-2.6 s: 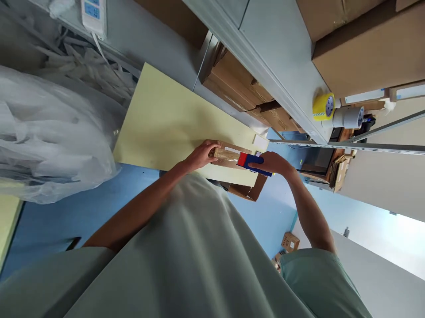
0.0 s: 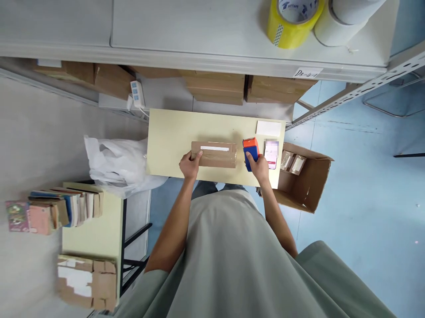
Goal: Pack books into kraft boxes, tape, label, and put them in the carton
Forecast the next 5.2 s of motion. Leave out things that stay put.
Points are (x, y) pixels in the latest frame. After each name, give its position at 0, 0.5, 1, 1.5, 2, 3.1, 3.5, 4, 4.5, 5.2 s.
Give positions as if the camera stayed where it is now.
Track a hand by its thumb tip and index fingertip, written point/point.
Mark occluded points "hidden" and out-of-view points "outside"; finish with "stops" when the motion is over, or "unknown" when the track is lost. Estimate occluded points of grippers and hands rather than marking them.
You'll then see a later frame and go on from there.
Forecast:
small kraft box with white face: (214, 154) (210, 151) (188, 140) (179, 145) (179, 145) (179, 145) (179, 145) (179, 145) (180, 141) (182, 140)
orange and blue tape dispenser: (251, 153) (236, 149) (223, 161) (210, 174) (218, 173) (214, 180) (211, 179) (220, 168) (221, 160) (220, 158)
left hand: (200, 151)/(198, 154) (187, 151)/(190, 154) (164, 156)/(164, 150) (163, 167)/(164, 161) (204, 192)/(211, 191) (204, 205)/(210, 197) (204, 201)/(205, 199) (184, 154)/(188, 144) (195, 147)/(197, 133) (196, 146)/(197, 132)
right hand: (244, 157)/(252, 160) (225, 149)/(233, 157) unknown

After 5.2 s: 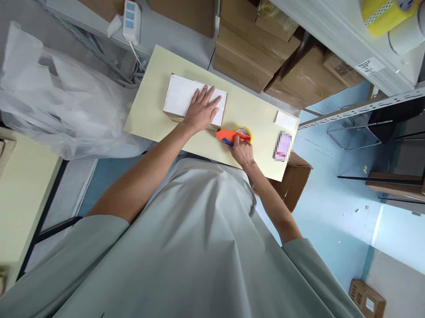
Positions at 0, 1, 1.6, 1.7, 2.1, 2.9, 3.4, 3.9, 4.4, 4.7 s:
small kraft box with white face: (195, 102) (193, 105) (194, 110) (193, 111) (191, 112) (205, 115) (204, 109) (204, 110) (200, 118) (196, 119)
orange and blue tape dispenser: (234, 137) (233, 138) (222, 143) (222, 142) (239, 121) (224, 142) (218, 136) (253, 121) (243, 134) (231, 143)
left hand: (219, 111)/(223, 96) (225, 101)/(220, 90) (220, 114)/(224, 110) (219, 115)/(224, 110) (217, 116)/(221, 111) (224, 117)/(227, 109) (232, 109)/(234, 102) (231, 107)/(233, 103) (228, 121)/(231, 115) (225, 124)/(226, 112)
right hand: (228, 143)/(234, 137) (227, 144)/(233, 140) (224, 150)/(221, 145) (225, 148)/(221, 144) (241, 126)/(238, 122) (230, 148)/(224, 145) (222, 142)/(216, 142) (248, 127)/(250, 126) (242, 138)/(242, 137) (236, 149)/(230, 147)

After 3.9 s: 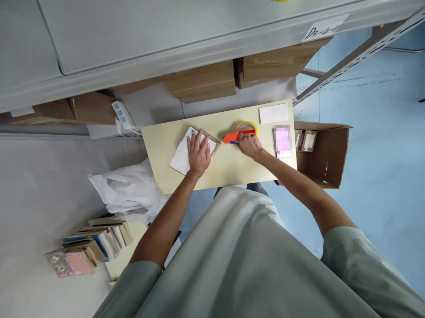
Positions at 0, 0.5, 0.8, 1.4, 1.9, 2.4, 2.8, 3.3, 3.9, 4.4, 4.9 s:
small kraft box with white face: (194, 153) (194, 163) (192, 166) (193, 160) (192, 161) (189, 163) (193, 168) (194, 168) (192, 169) (184, 176) (188, 179)
orange and blue tape dispenser: (240, 134) (237, 151) (230, 165) (239, 155) (233, 151) (225, 162) (221, 172) (240, 137) (223, 138) (223, 138) outside
left hand: (209, 145)/(210, 136) (212, 159)/(214, 148) (211, 163)/(208, 150) (214, 168)/(219, 159) (215, 172)/(222, 165) (199, 146)/(194, 136) (212, 163)/(217, 155) (217, 165)/(217, 156) (214, 165)/(218, 154) (207, 159)/(209, 149) (76, 55)/outside
right hand: (236, 144)/(240, 139) (237, 156)/(238, 152) (236, 169)/(232, 167) (243, 160)/(239, 157) (238, 154)/(234, 150) (231, 166)/(225, 162) (223, 178)/(220, 177) (244, 143)/(242, 137) (223, 145)/(223, 141) (220, 147)/(229, 135) (153, 1)/outside

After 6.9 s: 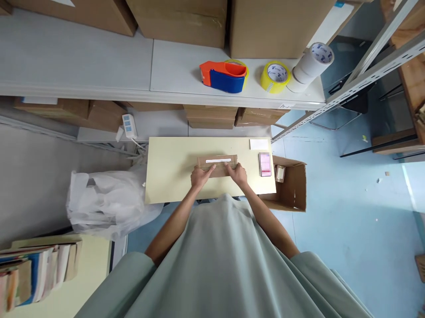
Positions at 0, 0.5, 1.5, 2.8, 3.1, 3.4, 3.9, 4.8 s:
white label: hidden hidden hidden (256, 144) (257, 143) (259, 142) (261, 141) (274, 140)
left hand: (215, 165)/(203, 168) (203, 171)/(201, 176) (221, 154)/(220, 160) (251, 149)/(249, 142) (253, 145)/(250, 142) (255, 143)/(253, 143) (259, 141)/(256, 143) (263, 137)/(260, 140)
right hand: (225, 164)/(232, 167) (232, 168)/(234, 177) (257, 161)/(254, 161) (264, 148)/(262, 147) (265, 144)/(264, 147) (267, 142)/(265, 147) (258, 146)/(259, 141) (280, 140)/(278, 141)

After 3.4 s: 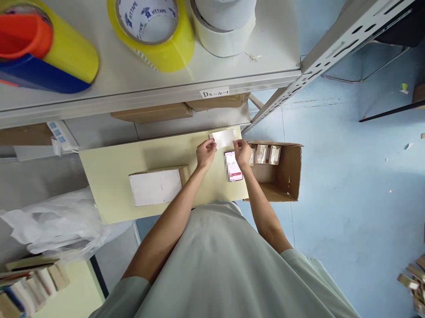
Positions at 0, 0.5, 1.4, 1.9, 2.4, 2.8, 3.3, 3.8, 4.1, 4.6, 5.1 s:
white label: (223, 139) (224, 139) (243, 134) (246, 134) (266, 150) (255, 161) (208, 189) (143, 222) (86, 245) (29, 261) outside
left hand: (216, 142)/(215, 140) (219, 141)/(218, 142) (222, 136)/(223, 138) (226, 147)/(235, 133) (228, 145)/(234, 137) (221, 161)/(221, 150) (189, 216)/(193, 212) (116, 259)/(123, 255) (54, 285)/(75, 272) outside/(8, 296) outside
right hand: (234, 138)/(234, 144) (220, 147)/(221, 138) (250, 135)/(251, 135) (259, 132)/(256, 137) (277, 153)/(270, 155) (268, 163)/(262, 169) (233, 185)/(232, 185) (172, 215)/(184, 211) (109, 242)/(140, 235) (55, 257)/(96, 243) outside

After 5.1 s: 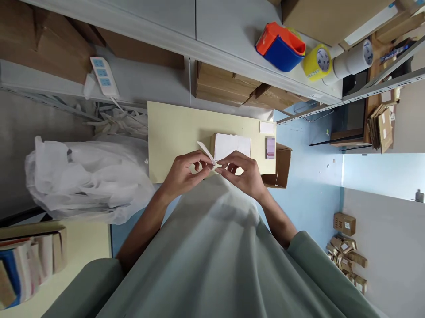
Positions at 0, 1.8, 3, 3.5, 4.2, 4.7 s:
white label: (209, 155) (225, 141) (272, 140) (266, 147) (248, 150) (244, 152)
left hand: (213, 165)/(212, 170) (115, 124)/(68, 106) (233, 127)/(226, 134) (267, 149)/(254, 149) (244, 149)/(235, 152) (232, 151)/(230, 152)
right hand: (215, 171)/(215, 167) (239, 143)/(240, 148) (276, 147)/(274, 149) (264, 158)/(263, 161) (261, 158)/(258, 161) (258, 154)/(254, 158)

